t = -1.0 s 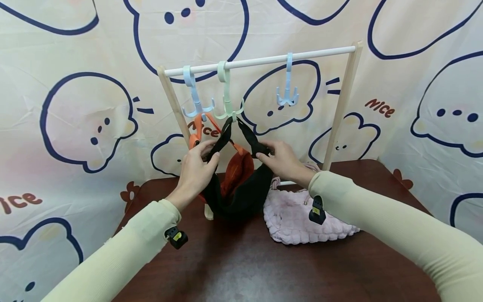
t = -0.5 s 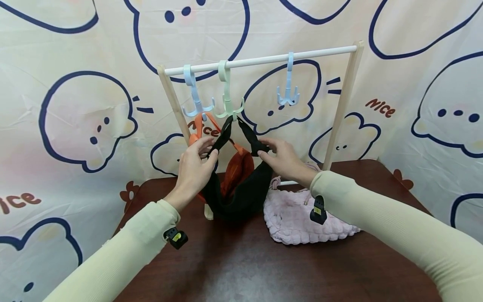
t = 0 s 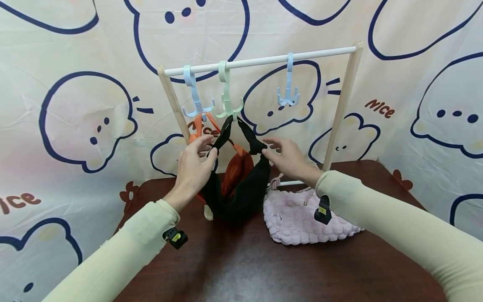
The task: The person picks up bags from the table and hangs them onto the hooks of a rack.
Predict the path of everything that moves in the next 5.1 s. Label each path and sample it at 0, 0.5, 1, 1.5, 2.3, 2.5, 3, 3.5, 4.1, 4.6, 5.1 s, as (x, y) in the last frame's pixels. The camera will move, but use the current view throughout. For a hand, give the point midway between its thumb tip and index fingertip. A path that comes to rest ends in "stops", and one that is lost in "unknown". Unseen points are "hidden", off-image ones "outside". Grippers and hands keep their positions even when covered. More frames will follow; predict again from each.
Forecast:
left hand: (210, 142) (206, 140) (219, 147) (232, 158) (255, 170) (257, 173) (261, 176) (260, 179) (264, 190) (271, 198) (271, 206)
right hand: (257, 145) (261, 148) (271, 152) (286, 159) (304, 164) (310, 165) (318, 165) (322, 170) (330, 176) (330, 183) (329, 193)

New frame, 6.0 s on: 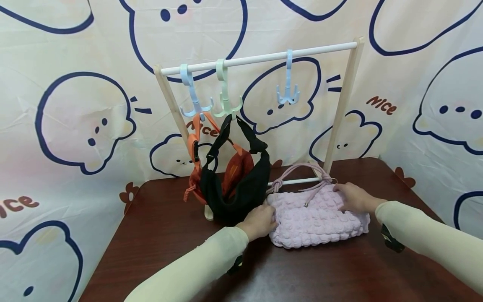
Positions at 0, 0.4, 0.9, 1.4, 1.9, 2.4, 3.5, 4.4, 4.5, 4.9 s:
pink quilted handbag: (317, 218) (318, 220) (319, 222) (320, 224) (322, 231) (323, 240) (322, 238) (324, 255) (324, 256) (322, 263)
left hand: (270, 222) (270, 225) (270, 228) (270, 228) (271, 234) (271, 235) (280, 204) (274, 212) (273, 213) (270, 223)
right hand: (331, 201) (330, 203) (331, 206) (333, 206) (334, 208) (337, 210) (321, 192) (324, 207) (324, 208) (325, 216)

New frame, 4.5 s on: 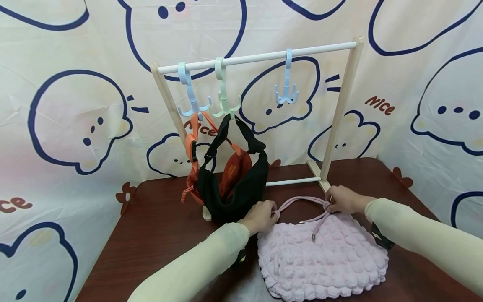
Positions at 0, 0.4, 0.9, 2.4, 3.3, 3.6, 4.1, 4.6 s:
left hand: (272, 214) (269, 224) (272, 228) (271, 228) (271, 228) (271, 228) (269, 224) (268, 223)
right hand: (322, 208) (324, 216) stops

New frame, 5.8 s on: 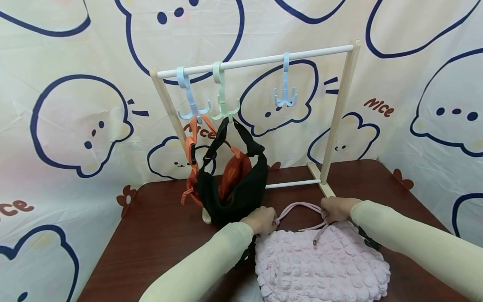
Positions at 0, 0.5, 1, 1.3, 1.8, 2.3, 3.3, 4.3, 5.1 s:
pink quilted handbag: (322, 266) (322, 265) (321, 265) (322, 265) (321, 266) (322, 266) (320, 260) (318, 254) (319, 251)
left hand: (268, 225) (268, 225) (269, 227) (268, 226) (268, 225) (270, 226) (270, 214) (270, 204) (271, 202)
right hand: (322, 218) (322, 219) (323, 219) (322, 221) (322, 221) (322, 219) (319, 209) (322, 199) (324, 197)

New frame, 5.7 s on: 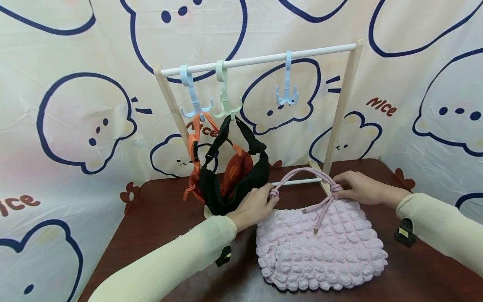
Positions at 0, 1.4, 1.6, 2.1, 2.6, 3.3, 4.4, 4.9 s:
pink quilted handbag: (320, 246) (319, 235) (318, 234) (316, 226) (313, 219) (309, 211) (307, 204) (305, 199)
left hand: (272, 197) (270, 191) (270, 190) (269, 185) (267, 180) (266, 176) (267, 171) (265, 168)
right hand: (326, 194) (326, 183) (327, 182) (326, 177) (326, 171) (327, 169) (328, 164) (327, 162)

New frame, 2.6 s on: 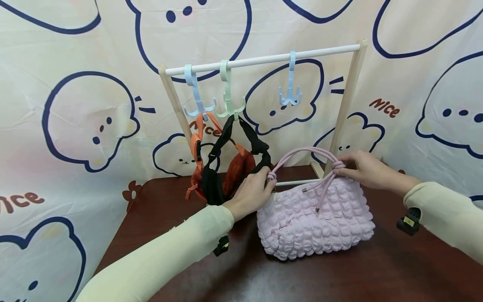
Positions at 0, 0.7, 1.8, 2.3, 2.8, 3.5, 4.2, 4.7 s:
pink quilted handbag: (315, 219) (312, 212) (309, 205) (307, 200) (306, 198) (306, 194) (307, 189) (309, 186)
left hand: (269, 180) (269, 176) (269, 171) (268, 168) (267, 165) (267, 160) (269, 152) (269, 149)
right hand: (329, 171) (330, 170) (330, 165) (329, 162) (329, 160) (331, 155) (332, 147) (332, 143)

